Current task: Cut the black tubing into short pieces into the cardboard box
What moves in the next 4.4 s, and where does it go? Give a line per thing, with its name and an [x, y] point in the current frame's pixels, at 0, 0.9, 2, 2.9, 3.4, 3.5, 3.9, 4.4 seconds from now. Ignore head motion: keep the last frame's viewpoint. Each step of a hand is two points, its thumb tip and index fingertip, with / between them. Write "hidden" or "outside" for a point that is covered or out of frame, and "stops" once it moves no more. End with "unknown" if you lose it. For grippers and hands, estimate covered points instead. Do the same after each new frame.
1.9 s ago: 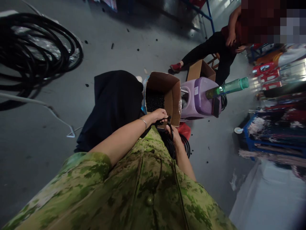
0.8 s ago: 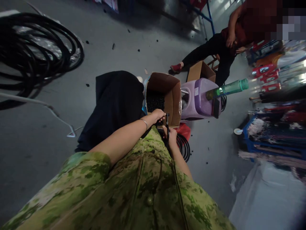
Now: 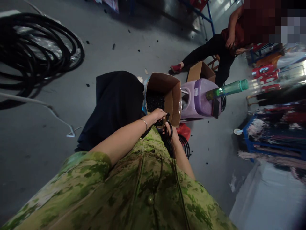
black scissors: [169, 126] [169, 126] [169, 127] [165, 130] [164, 132] [164, 132] [166, 128] [163, 123]
black tubing strands: [163, 118] [163, 119] [163, 120] [163, 118] [163, 114] [163, 114] [164, 111] [163, 106]
left hand: [167, 114]/[167, 116] [167, 116]/[166, 117] [167, 116]/[166, 117] [168, 111]/[168, 113] [168, 106]/[169, 107] [168, 106]/[169, 106] [167, 104]/[168, 104] [165, 103]/[166, 103]
right hand: [166, 122]/[163, 128] [165, 122]/[165, 130] [165, 122]/[164, 129] [160, 127]/[160, 130] [159, 131]/[160, 130] [159, 131]/[159, 130] [159, 125]/[161, 124] [157, 121]/[157, 123]

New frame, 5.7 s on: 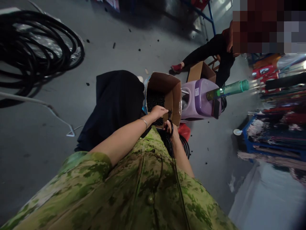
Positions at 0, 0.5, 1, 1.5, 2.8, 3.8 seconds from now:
right hand: [167, 120]/[164, 124] [166, 120]/[164, 125] [163, 123]/[162, 131] [165, 122]/[163, 128] unknown

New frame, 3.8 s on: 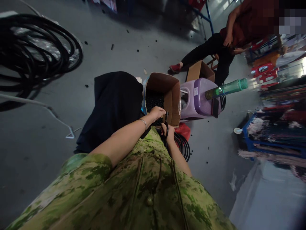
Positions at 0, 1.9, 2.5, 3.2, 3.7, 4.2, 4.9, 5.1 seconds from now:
left hand: [165, 112]/[166, 113] [163, 111]/[165, 112] [165, 111]/[167, 111] [166, 112]/[166, 113] [166, 113]/[168, 115] [166, 114]/[168, 116] [166, 116]/[166, 118] [166, 116]/[165, 119]
right hand: [162, 122]/[162, 130] [157, 124]/[157, 130] [157, 124]/[156, 130] [166, 124]/[165, 129] [166, 123]/[165, 128] [166, 122]/[164, 125] [165, 124]/[165, 131] [163, 125]/[163, 132]

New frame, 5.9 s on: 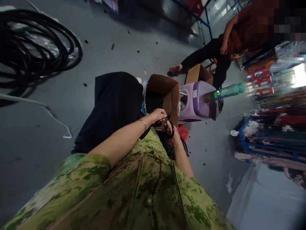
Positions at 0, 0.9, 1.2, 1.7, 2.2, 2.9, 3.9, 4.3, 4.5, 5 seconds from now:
black scissors: hidden [164, 127] [163, 129] [170, 126] [170, 128] [169, 128] [166, 125] [168, 126] [166, 127] [164, 128]

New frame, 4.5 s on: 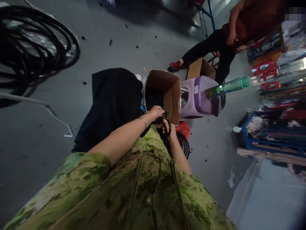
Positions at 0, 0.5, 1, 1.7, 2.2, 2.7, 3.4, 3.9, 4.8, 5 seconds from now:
black tubing strands: [162, 114] [160, 115] [161, 114] [158, 98] [161, 110] [159, 109] [164, 112] stops
left hand: [165, 111]/[164, 114] [164, 112]/[163, 114] [164, 111]/[163, 112] [158, 97]/[159, 95] [162, 109]/[162, 110] [161, 106]/[162, 107] [165, 110]/[165, 110] stops

